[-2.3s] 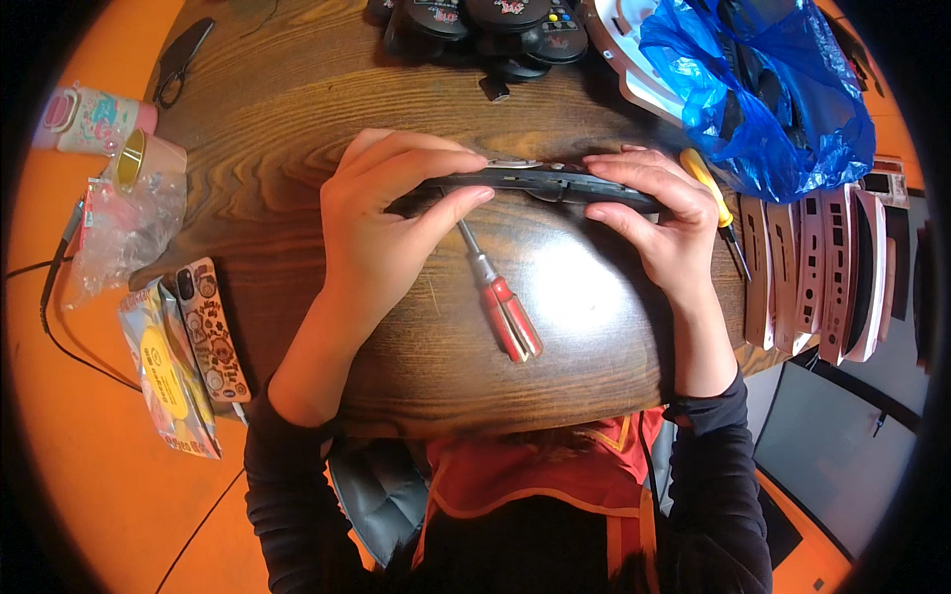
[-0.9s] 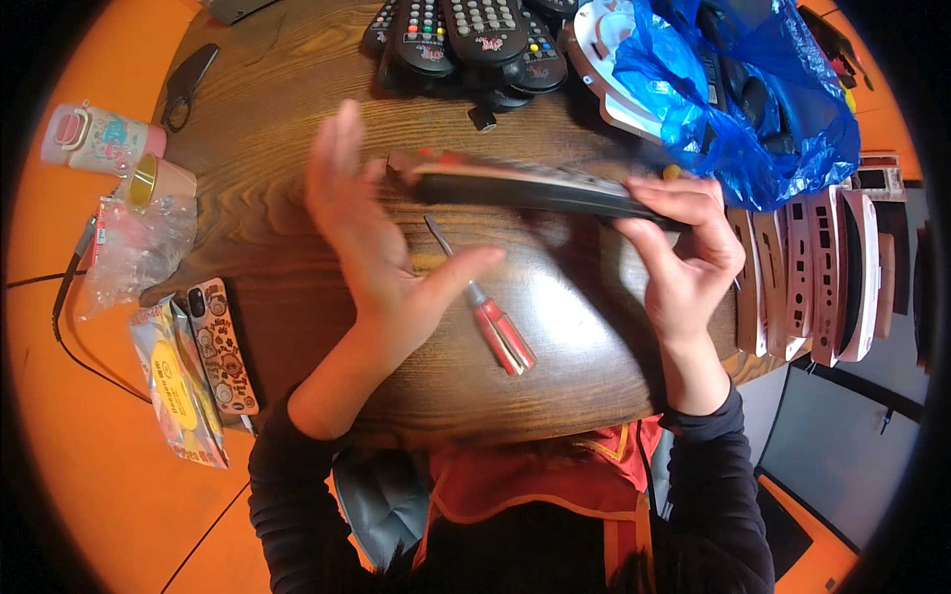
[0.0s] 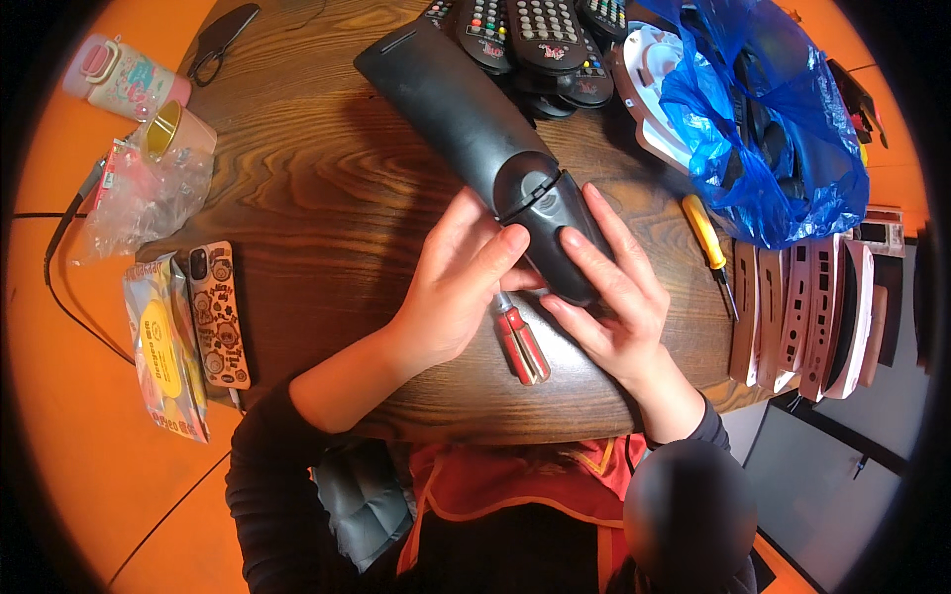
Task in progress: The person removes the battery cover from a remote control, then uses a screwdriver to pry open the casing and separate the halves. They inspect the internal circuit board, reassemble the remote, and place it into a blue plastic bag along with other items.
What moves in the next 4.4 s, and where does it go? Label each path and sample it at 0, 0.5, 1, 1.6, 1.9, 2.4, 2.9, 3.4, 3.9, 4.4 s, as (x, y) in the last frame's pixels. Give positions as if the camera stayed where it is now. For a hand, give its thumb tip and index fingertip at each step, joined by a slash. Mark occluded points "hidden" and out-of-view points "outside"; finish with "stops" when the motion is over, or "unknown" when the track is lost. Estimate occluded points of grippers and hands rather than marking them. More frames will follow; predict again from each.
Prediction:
black remote control: (478, 146) (470, 168) (480, 211) (445, 215) (433, 221) (432, 238) (452, 231) (449, 260) (424, 275) (431, 223)
black battery cover: (568, 241) (568, 255) (579, 269) (556, 249) (558, 247) (562, 253) (578, 261) (573, 286) (570, 299) (552, 260)
left hand: (520, 225)/(522, 166) (525, 236)/(527, 163) (541, 272)/(541, 197) (525, 249)/(517, 176) (538, 275)/(524, 178) (558, 293)/(542, 158) (523, 268)/(520, 200) (539, 307)/(516, 240) (518, 321)/(497, 265) (478, 228)/(471, 187)
right hand: (540, 304)/(558, 228) (556, 317)/(566, 224) (559, 286)/(577, 237) (545, 326)/(573, 202) (590, 263)/(567, 226) (595, 274)/(578, 236) (587, 277)/(590, 211) (583, 303)/(584, 246) (570, 321)/(579, 263) (559, 289)/(580, 216)

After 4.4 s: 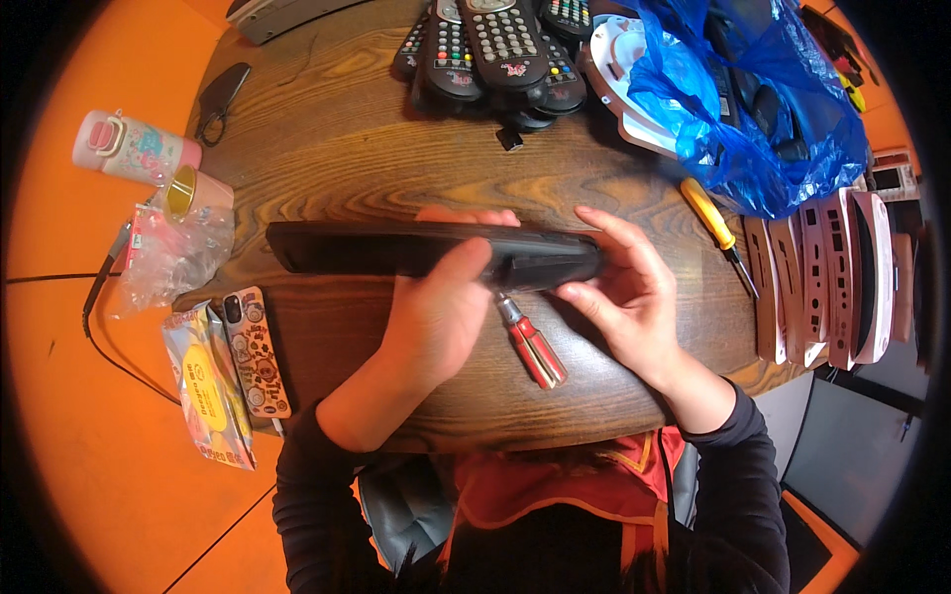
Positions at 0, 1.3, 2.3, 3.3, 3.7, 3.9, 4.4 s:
black remote control: (431, 249) (440, 298) (557, 323) (549, 336) (506, 325) (482, 317) (461, 285)
black battery cover: (550, 267) (581, 215) stops
left hand: (471, 249)/(459, 212) (533, 322)/(497, 276) (587, 360)/(581, 291) (576, 331)/(584, 338) (482, 237)/(570, 305) (439, 216)/(541, 290) (419, 177)/(507, 204)
right hand: (562, 294)/(572, 221) (565, 320)/(560, 286) (609, 283)/(599, 206) (600, 284)/(571, 259) (717, 267)/(689, 227) outside outside

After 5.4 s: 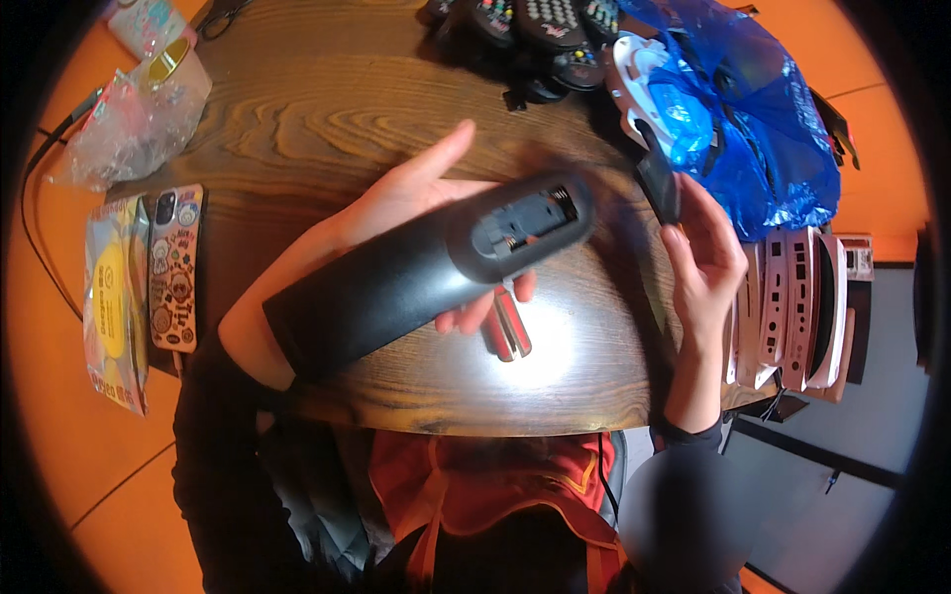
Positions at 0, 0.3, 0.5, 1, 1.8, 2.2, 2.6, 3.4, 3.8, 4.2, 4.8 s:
black remote control: (428, 272) (435, 298) (432, 304) (490, 317) (478, 307) (485, 299) (644, 203) hidden hidden hidden hidden
black battery cover: (658, 181) (562, 258) (548, 270) (566, 251) (544, 225) (561, 226) (801, 201) hidden hidden hidden hidden
black and silver remote control: (548, 15) (548, 15) (548, 15) (548, 15) (548, 15) (548, 15) (548, 15) (548, 15) (548, 15) outside outside
left hand: (464, 125)/(549, 224) (488, 146)/(550, 249) (499, 159)/(556, 260) (555, 290)/(569, 250) (550, 222)/(545, 271) (544, 243)/(540, 272) (427, 103)/(536, 183) (461, 123)/(504, 140) (441, 109)/(481, 110) (445, 115)/(478, 108) (433, 107)/(473, 106)
right hand: (645, 234)/(666, 182) (591, 302)/(584, 256) (582, 309)/(567, 266) (573, 276)/(583, 210) (581, 191)/(550, 171) (557, 226)/(532, 188) (819, 238)/(814, 163) (735, 150)/(721, 126) (645, 10)/outside (468, 36)/outside (563, 24)/outside

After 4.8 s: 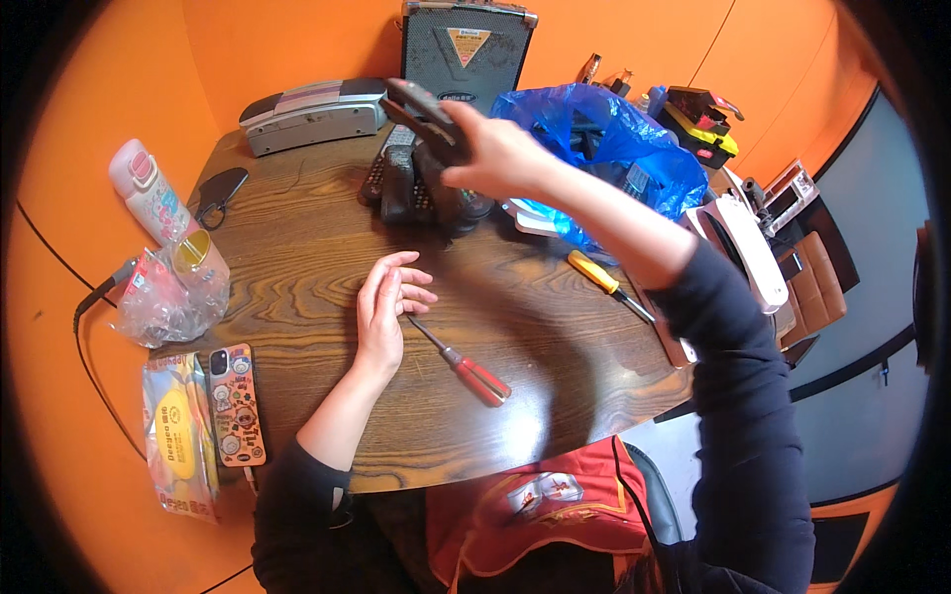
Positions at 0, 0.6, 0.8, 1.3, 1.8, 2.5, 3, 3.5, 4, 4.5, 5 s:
black and silver remote control: (426, 119) (597, 156) (571, 141) hidden hidden hidden hidden hidden hidden hidden hidden
black remote control: (450, 193) (450, 193) (450, 193) (450, 193) (432, 161) (598, 139) hidden hidden hidden hidden hidden
black remote control: (476, 141) (476, 141) (476, 141) (476, 141) (476, 141) (476, 141) (476, 141) (477, 134) (561, 83) (571, 134) hidden
right hand: (450, 179)/(451, 112) (639, 194)/(621, 152) (607, 173)/(607, 150) (442, 177)/(475, 148) (454, 201)/(474, 160) (610, 155)/(620, 152) (546, 142)/(555, 138) (463, 163)/(460, 152) (591, 79)/(591, 53) (591, 137)/(589, 134) (417, 224)/(383, 210)

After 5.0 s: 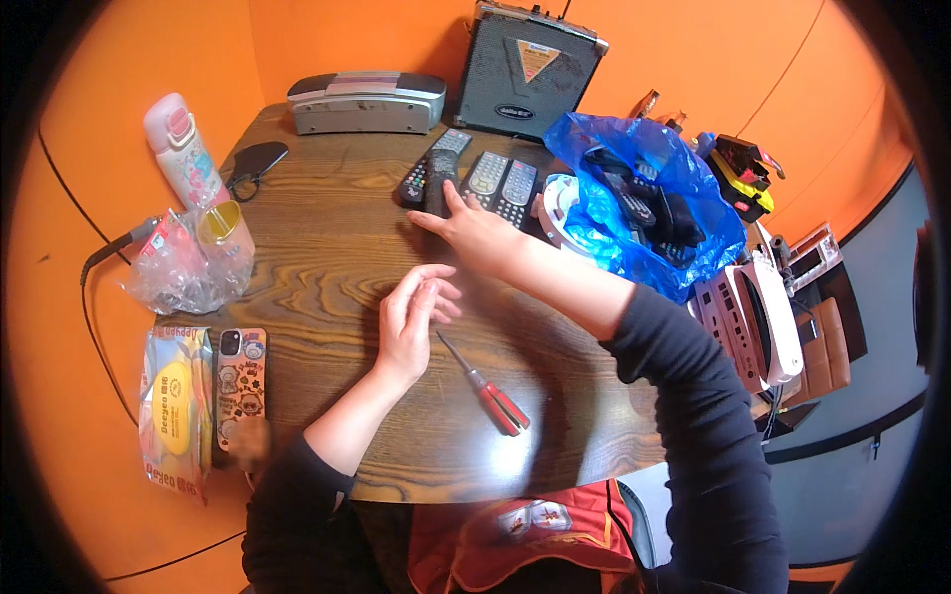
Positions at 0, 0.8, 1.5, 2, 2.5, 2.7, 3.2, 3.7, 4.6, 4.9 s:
black remote control: (440, 181) (619, 162) hidden hidden hidden hidden hidden hidden hidden hidden
black and silver remote control: (483, 180) (483, 180) (473, 180) (589, 173) (623, 176) stops
black and gray remote control: (516, 193) (516, 193) (516, 193) (516, 193) (516, 193) (516, 193) (528, 194) (681, 191) hidden hidden
black and silver remote control: (425, 168) (425, 168) (425, 168) (425, 168) (425, 168) (425, 168) (425, 168) (425, 168) (433, 160) (645, 84)
right hand: (458, 235)/(425, 215) (624, 145)/(616, 129) (471, 223)/(435, 204) (589, 192)/(573, 158) (656, 179)/(627, 160) (632, 175)/(603, 149) (504, 225)/(490, 205) (673, 200)/(651, 166) (420, 185)/(404, 171) (644, 102)/(633, 61)

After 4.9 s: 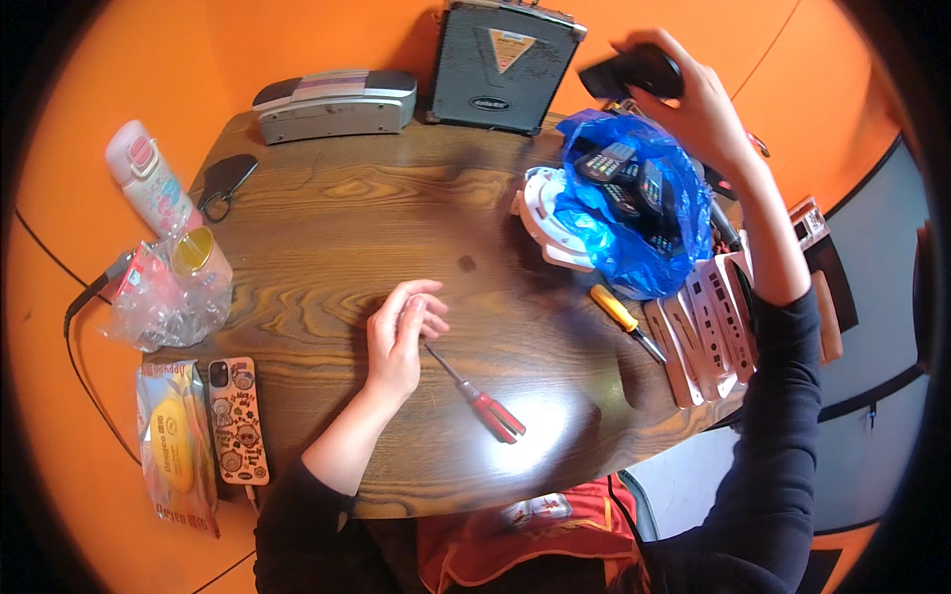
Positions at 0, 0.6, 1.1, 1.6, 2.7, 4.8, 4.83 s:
black and silver remote control: (632, 74) (614, 164) (601, 149) hidden hidden hidden hidden
stack of white routers: (724, 319) (724, 319) (724, 319) (724, 319) (737, 306) (795, 313) (796, 314)
left hand: (419, 295)/(438, 288) (405, 295)/(426, 287) (384, 292)/(406, 283) (374, 298)/(386, 280) (766, 331)/(701, 294) (810, 402)/(806, 310) (810, 401)/(805, 312)
right hand: (630, 92)/(618, 50) (668, 197)/(636, 180) (661, 100)/(654, 98) (748, 138)/(738, 124) (761, 302)/(735, 303) (790, 343)/(752, 297) (791, 344)/(753, 297)

